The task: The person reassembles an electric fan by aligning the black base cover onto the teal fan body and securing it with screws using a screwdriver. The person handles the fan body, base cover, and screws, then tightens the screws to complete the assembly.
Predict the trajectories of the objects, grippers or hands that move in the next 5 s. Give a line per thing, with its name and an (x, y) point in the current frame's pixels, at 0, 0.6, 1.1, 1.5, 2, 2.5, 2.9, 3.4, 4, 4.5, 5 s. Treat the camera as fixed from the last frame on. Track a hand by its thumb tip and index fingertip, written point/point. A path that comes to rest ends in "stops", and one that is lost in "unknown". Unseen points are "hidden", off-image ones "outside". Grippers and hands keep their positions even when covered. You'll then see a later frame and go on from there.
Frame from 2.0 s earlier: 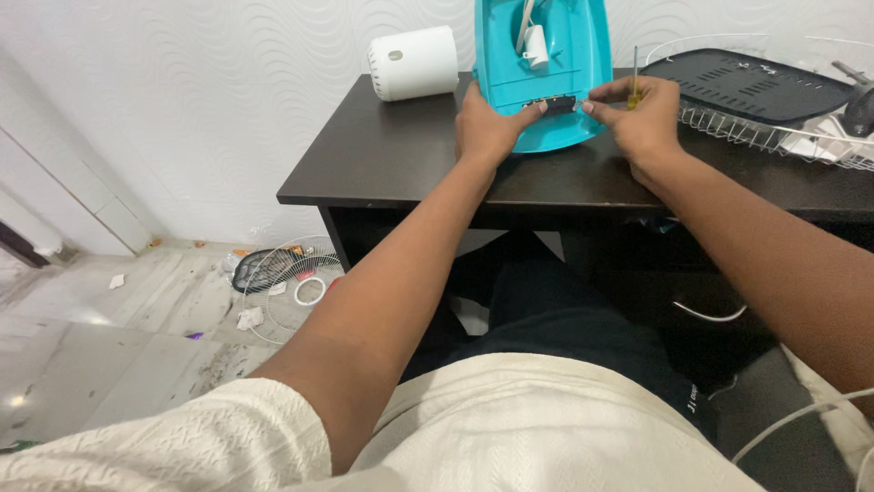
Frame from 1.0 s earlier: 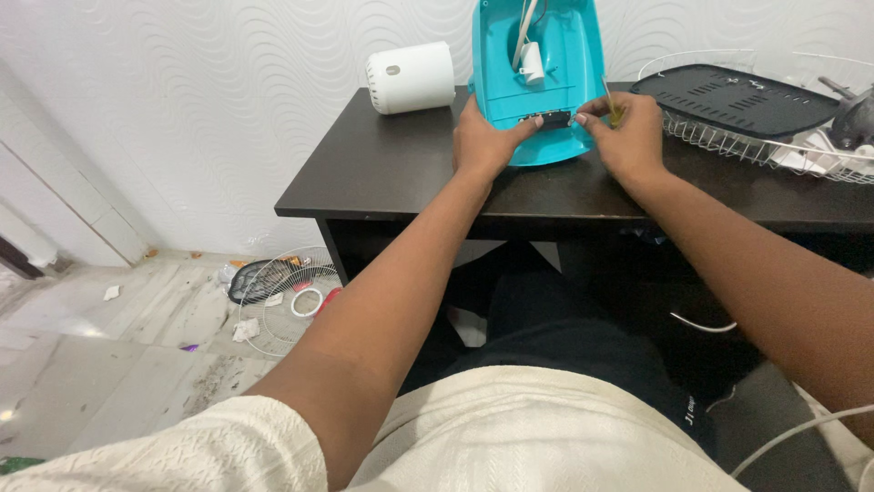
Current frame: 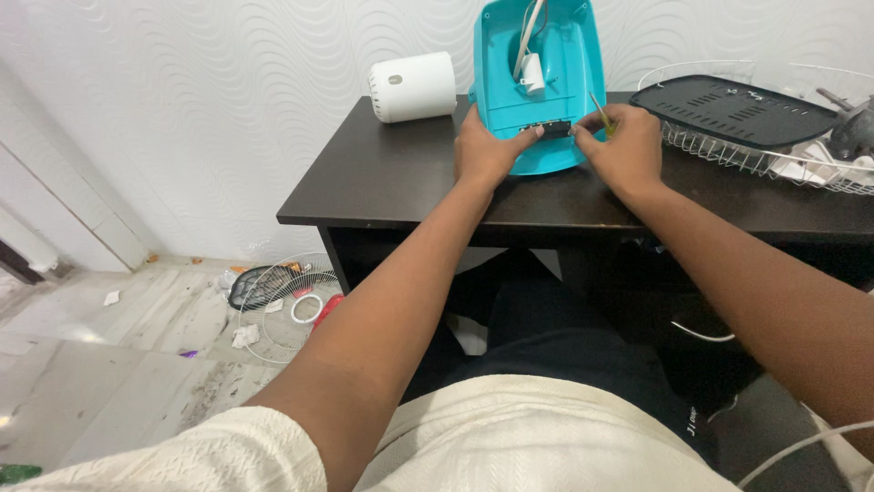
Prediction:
yellow-handled screwdriver: (604, 119) (626, 121) (628, 143) (624, 144) (614, 132) (608, 126) (609, 122) (612, 119) (611, 118) (600, 120) (599, 119)
right hand: (577, 131)/(583, 128) (635, 124)/(630, 123) (610, 143)/(616, 132) (606, 142)/(614, 133) (607, 142)/(619, 123) (605, 144)/(619, 114) (604, 134)/(618, 104) (614, 133)/(620, 99) (607, 127)/(632, 105) (613, 124)/(637, 111) (612, 120)/(630, 99)

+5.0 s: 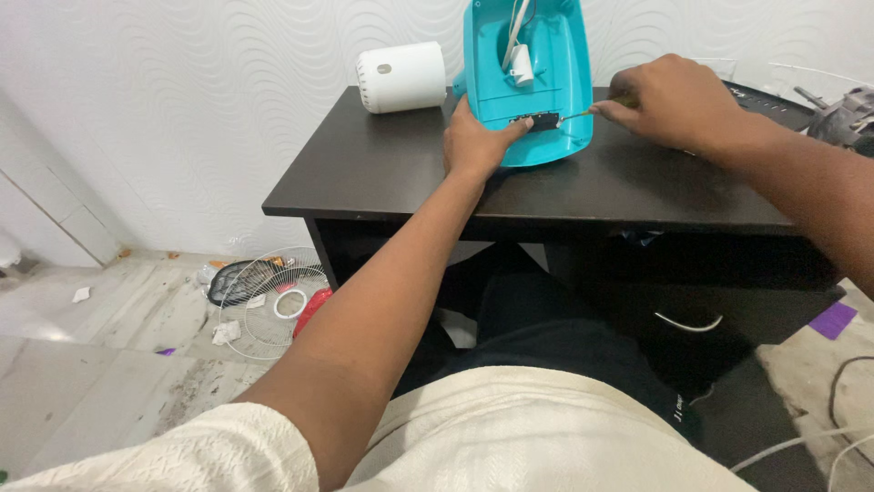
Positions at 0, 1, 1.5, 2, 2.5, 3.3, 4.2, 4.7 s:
yellow-handled screwdriver: (589, 112) (602, 107) (599, 107) (586, 117) (579, 117) stops
left hand: (531, 127)/(492, 101) (530, 127)/(497, 104) (530, 127)/(503, 125) stops
right hand: (602, 113)/(619, 93) (615, 115)/(621, 94) (607, 114)/(621, 100) (600, 131)/(614, 115) (585, 121)/(598, 110) (587, 118)/(599, 129) (581, 127)/(595, 124) (584, 128)/(599, 121)

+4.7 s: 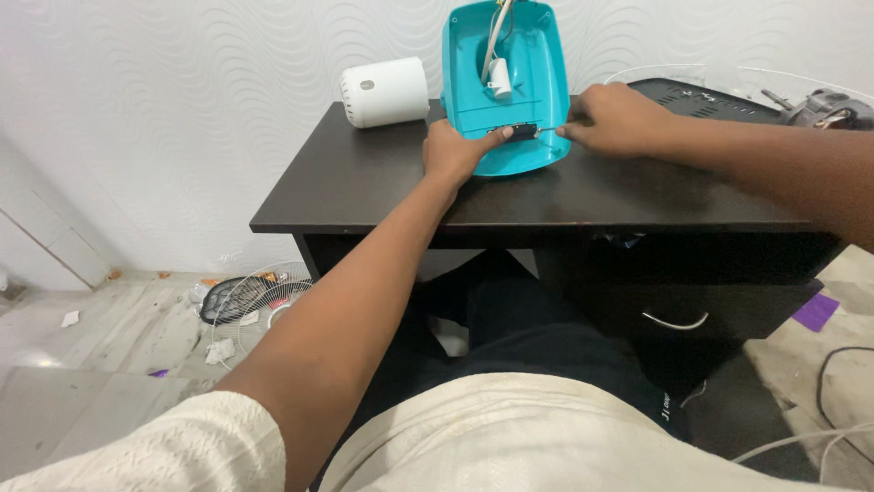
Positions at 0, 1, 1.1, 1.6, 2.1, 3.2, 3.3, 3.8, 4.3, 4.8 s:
yellow-handled screwdriver: (554, 130) (739, 60) (729, 61) (716, 77) (709, 73) (685, 42) (647, 62) (628, 116) (600, 125) (532, 127)
small silver screw: hidden hidden hidden hidden hidden (641, 64) (609, 85) (584, 123) (539, 131) (495, 139)
left hand: (511, 134)/(486, 131) (628, 146)/(628, 115) (619, 163)/(623, 130) (624, 182)/(626, 144) (622, 179)/(625, 146) (622, 160)/(616, 137) (610, 140)/(601, 126) (584, 126)/(579, 122) (491, 109)/(489, 75) (482, 140)/(463, 113)
right hand: (562, 135)/(577, 128) (730, 87)/(747, 77) (719, 86)/(743, 76) (714, 98)/(731, 84) (725, 91)/(720, 79) (662, 61)/(642, 62) (629, 80)/(610, 82) (588, 124)/(589, 124) (559, 137)/(562, 134) (502, 142)/(506, 137)

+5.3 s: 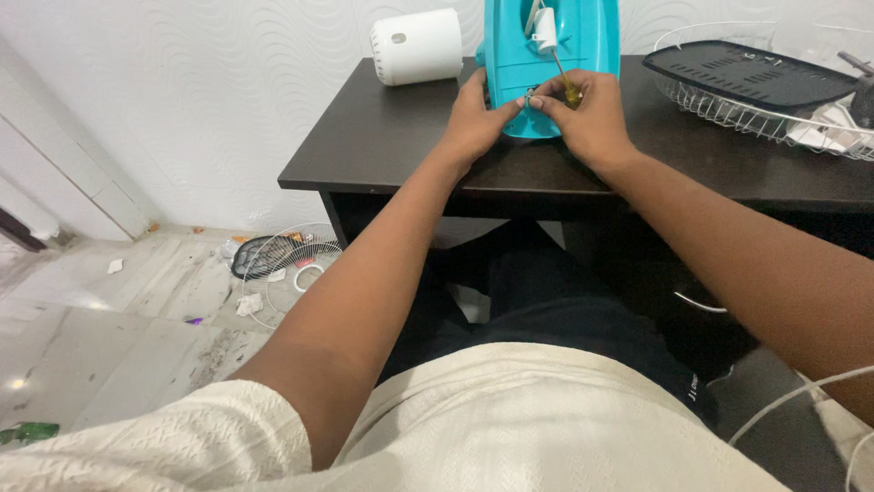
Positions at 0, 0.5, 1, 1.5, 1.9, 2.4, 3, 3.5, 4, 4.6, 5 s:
yellow-handled screwdriver: (568, 86) (563, 80) (559, 91) (560, 95) (570, 89) (588, 100) (581, 108) (580, 92) (582, 85) (578, 82) (562, 86)
right hand: (533, 101)/(537, 98) (535, 95)/(542, 92) (531, 102)/(539, 93) (534, 104)/(538, 95) (554, 97)/(576, 76) (574, 102)/(576, 90) (565, 107)/(569, 96) (570, 96)/(576, 84) (577, 98)/(583, 80) (575, 91)/(588, 77) (571, 89)/(593, 81)

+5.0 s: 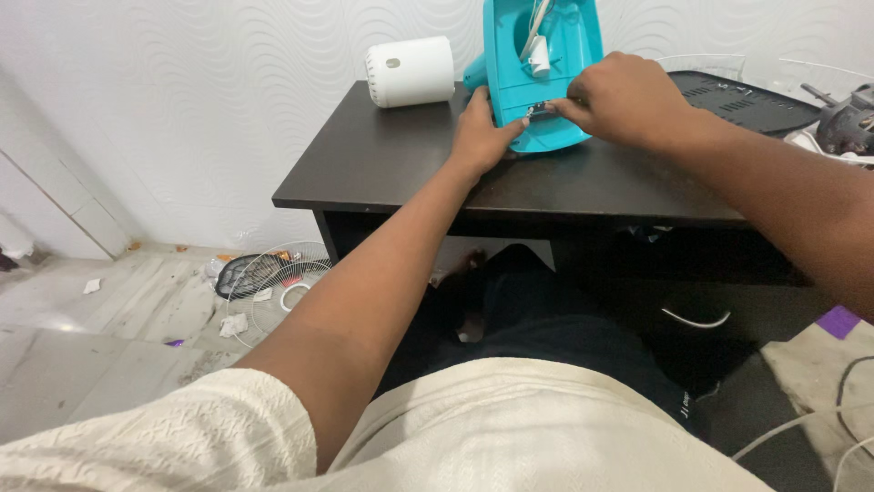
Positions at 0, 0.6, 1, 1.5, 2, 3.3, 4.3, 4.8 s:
right hand: (560, 114)/(580, 107) (568, 117)/(571, 87) (560, 114)/(572, 93) (569, 116)/(574, 89) (566, 119)/(577, 92) (562, 115)/(575, 97) (558, 113)/(572, 93) (556, 111)/(578, 104)

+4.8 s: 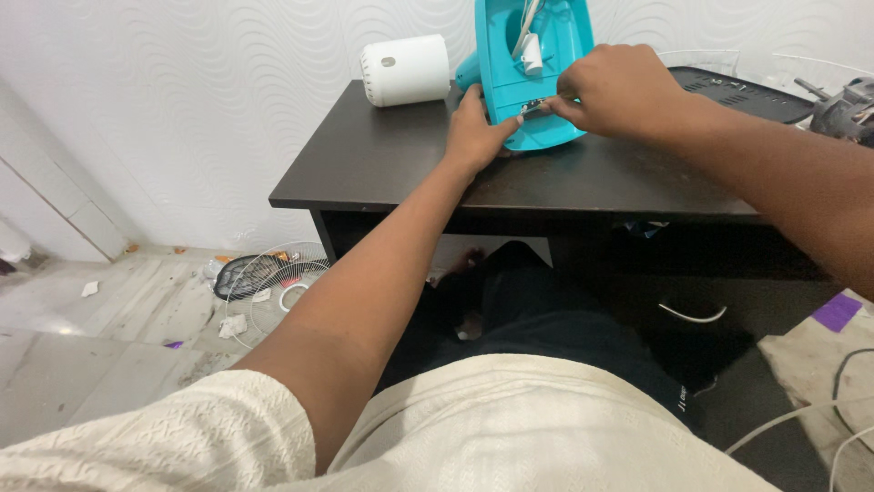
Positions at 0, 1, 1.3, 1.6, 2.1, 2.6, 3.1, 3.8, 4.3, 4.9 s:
left hand: (520, 119)/(493, 90) (523, 118)/(493, 88) (521, 120)/(489, 90) (521, 118)/(492, 92) (520, 120)/(493, 93) (521, 120)/(505, 96) (522, 119)/(509, 97) (520, 120)/(509, 102) stops
right hand: (553, 108)/(575, 100) (553, 117)/(562, 101) (549, 107)/(568, 108) (556, 116)/(560, 97) (546, 114)/(558, 110) (549, 121)/(558, 105) (548, 114)/(560, 98) (542, 109)/(552, 104) (560, 120)/(551, 102) (545, 115)/(556, 115)

